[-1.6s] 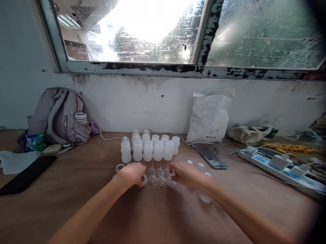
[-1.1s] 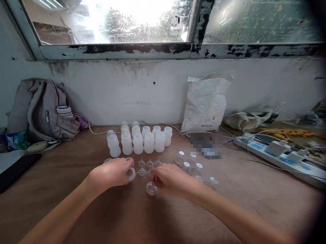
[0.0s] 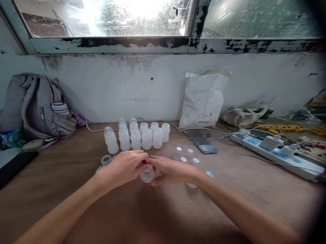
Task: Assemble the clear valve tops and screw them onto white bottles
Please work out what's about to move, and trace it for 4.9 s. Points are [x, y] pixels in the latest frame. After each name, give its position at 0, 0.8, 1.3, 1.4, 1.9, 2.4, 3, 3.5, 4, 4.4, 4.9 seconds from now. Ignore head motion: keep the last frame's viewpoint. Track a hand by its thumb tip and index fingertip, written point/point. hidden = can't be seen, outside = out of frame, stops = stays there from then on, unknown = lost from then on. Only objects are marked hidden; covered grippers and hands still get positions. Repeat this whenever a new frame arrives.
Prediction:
white screw ring: [147, 174] [144, 154] [146, 151] [147, 152] [148, 156] [149, 155] [148, 159] [148, 157] stops
clear valve top: [147, 173] [144, 154] [146, 152] [147, 152] [148, 156] stops
left hand: [147, 163]/[145, 168] [144, 153]/[143, 150] [144, 152]/[146, 149] [144, 153]/[146, 152] [146, 157]/[147, 156] [145, 158]/[148, 152] [142, 162]/[146, 158] [146, 154]/[145, 155] [146, 156]/[144, 157] [145, 157]/[143, 158] [144, 159]/[146, 155]
right hand: [152, 186]/[143, 170] [150, 149]/[143, 157] [150, 152]/[148, 149] [150, 152]/[150, 153] [151, 157]/[151, 156] [153, 159]/[151, 153] [153, 162]/[151, 156] [152, 157]/[150, 155] [149, 154]/[149, 157] [150, 156]/[150, 157] [154, 159]/[151, 155]

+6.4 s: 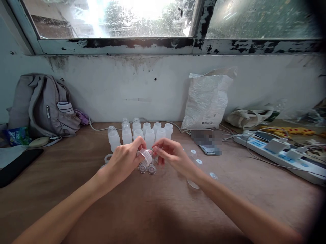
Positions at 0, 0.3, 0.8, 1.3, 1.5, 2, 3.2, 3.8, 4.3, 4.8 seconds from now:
white screw ring: [146, 158] [147, 162] [154, 158] [162, 143] [162, 144] [162, 142] [153, 149] [153, 152] [154, 157] [154, 159]
clear valve top: [149, 155] [151, 160] [158, 154] [166, 140] [165, 141] [166, 140] [157, 145] [158, 148] [158, 153] [158, 155]
white plastic bottle: [138, 134] [138, 134] [138, 134] [138, 134] [138, 134] [141, 144] [143, 170] [143, 172] [142, 175] [141, 177]
left hand: [143, 150]/[142, 151] [147, 154]/[147, 152] [147, 153]/[154, 150] [136, 143]/[136, 133] [137, 145]/[136, 133] [137, 140]/[138, 140] [146, 140]/[152, 149] [147, 142]/[154, 149] [148, 144]/[155, 152] [159, 163]/[159, 155]
right hand: [155, 148]/[153, 150] [156, 154]/[155, 158] [161, 150]/[164, 155] [169, 134]/[173, 145] [168, 136]/[171, 146] [168, 135]/[171, 144] [163, 140]/[159, 142] [162, 142]/[158, 145] [160, 142]/[171, 154] [158, 146]/[173, 154]

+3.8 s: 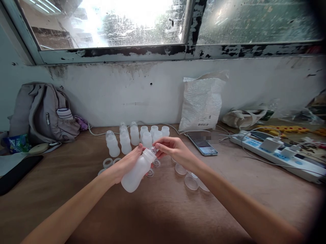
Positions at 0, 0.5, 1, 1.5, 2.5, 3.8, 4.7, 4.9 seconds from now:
white screw ring: [149, 155] [150, 160] [149, 162] [158, 164] [153, 175] [142, 170] [148, 179] [148, 180]
clear valve top: [153, 150] [154, 155] [153, 158] [162, 158] [154, 171] [146, 167] [152, 177] [152, 178]
white plastic bottle: [135, 174] [135, 177] [133, 178] [149, 184] [148, 192] [127, 179] [131, 184] [131, 184]
clear dome cap: [192, 181] [192, 181] [192, 181] [192, 181] [192, 181] [158, 169] [162, 173] [161, 176]
left hand: [143, 146]/[150, 152] [143, 147]/[152, 155] [154, 165]/[155, 157] [158, 194]/[159, 182] [157, 197]/[157, 189] [131, 182]/[132, 175] [136, 186]/[136, 179] [136, 187]/[136, 179]
right hand: [156, 144]/[153, 148] [154, 145]/[166, 156] [153, 149]/[168, 156] [163, 150]/[168, 157] [138, 188]/[142, 182] [161, 176]/[160, 168] [168, 179]/[166, 176] [167, 182]/[164, 177]

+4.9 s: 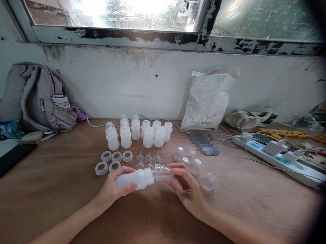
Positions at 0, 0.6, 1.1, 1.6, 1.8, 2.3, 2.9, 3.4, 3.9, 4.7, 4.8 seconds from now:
white screw ring: [149, 176] [151, 179] [152, 181] [153, 184] [155, 188] [158, 199] [148, 158] [137, 129] stops
clear valve top: [154, 175] [156, 179] [158, 181] [159, 184] [161, 188] [165, 198] [153, 153] [137, 124] stops
white plastic bottle: [132, 180] [133, 183] [131, 186] [132, 188] [132, 192] [135, 204] [134, 173] [136, 139] stops
clear dome cap: [163, 173] [161, 179] [161, 181] [164, 184] [165, 188] [167, 198] [154, 152] [138, 122] stops
white screw ring: [115, 167] [115, 167] [115, 167] [115, 167] [115, 167] [115, 167] [115, 167] [115, 167] [114, 165] [128, 180] [130, 182]
left hand: [137, 184]/[136, 175] [139, 186]/[138, 176] [136, 194]/[137, 179] [136, 196]/[131, 179] [136, 201]/[132, 185] [137, 214]/[132, 203] [133, 188]/[128, 168] [121, 172]/[124, 161] [116, 167]/[114, 161] [128, 186]/[127, 178] [131, 189]/[130, 181]
right hand: [170, 180]/[167, 175] [169, 187]/[168, 186] [166, 189]/[161, 174] [167, 191]/[161, 175] [168, 196]/[162, 180] [169, 208]/[162, 187] [155, 156]/[151, 145] [135, 124]/[136, 117] [136, 127]/[135, 120] [150, 169]/[151, 163] [152, 171]/[152, 166]

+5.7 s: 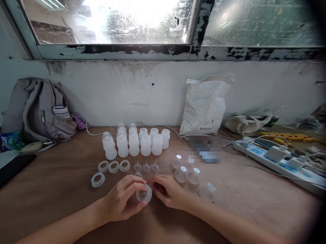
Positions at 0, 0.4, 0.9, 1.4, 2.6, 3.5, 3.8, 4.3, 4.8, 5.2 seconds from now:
white screw ring: [144, 194] [146, 199] [143, 194] [146, 187] [146, 196] [146, 190] [147, 189] [146, 194] [146, 198] [146, 194]
clear valve top: [145, 192] [147, 198] [144, 189] [146, 186] [146, 195] [146, 191] [147, 190] [147, 193] stops
left hand: [142, 203]/[147, 191] [148, 211]/[151, 194] [141, 183]/[143, 186] [142, 183]/[142, 175] [146, 189]/[144, 192] [146, 194]/[146, 189] [146, 190]/[145, 187] [146, 190]/[146, 191] [146, 193]/[145, 195] [145, 191]/[145, 190]
right hand: [155, 190]/[148, 186] [154, 185]/[148, 184] [154, 191]/[146, 187] [147, 185]/[147, 184] [147, 190]/[149, 193] [151, 194]/[149, 190] [151, 192]/[149, 188] [151, 191]/[151, 192] [147, 194]/[150, 195] [149, 192]/[151, 191]

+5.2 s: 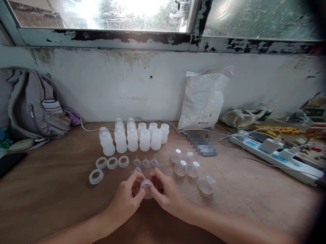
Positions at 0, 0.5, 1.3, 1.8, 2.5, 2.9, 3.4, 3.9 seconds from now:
white screw ring: [147, 188] [146, 189] [145, 196] [142, 198] [146, 183] [143, 192] [142, 194] [139, 193]
clear valve top: [147, 189] [146, 189] [146, 194] [146, 192] [150, 180] [148, 188] [147, 190] [140, 189]
left hand: [146, 186]/[146, 185] [142, 190]/[146, 187] [145, 192]/[144, 190] [142, 193]/[143, 189] [141, 175]/[147, 181] [149, 193]/[147, 185] [145, 190]/[148, 188] [140, 196]/[142, 184]
right hand: [150, 186]/[152, 186] [151, 191]/[151, 187] [149, 195]/[148, 194] [153, 204]/[146, 199] [154, 174]/[158, 184] [151, 180]/[161, 193] [150, 182]/[162, 195] [149, 130]/[148, 131]

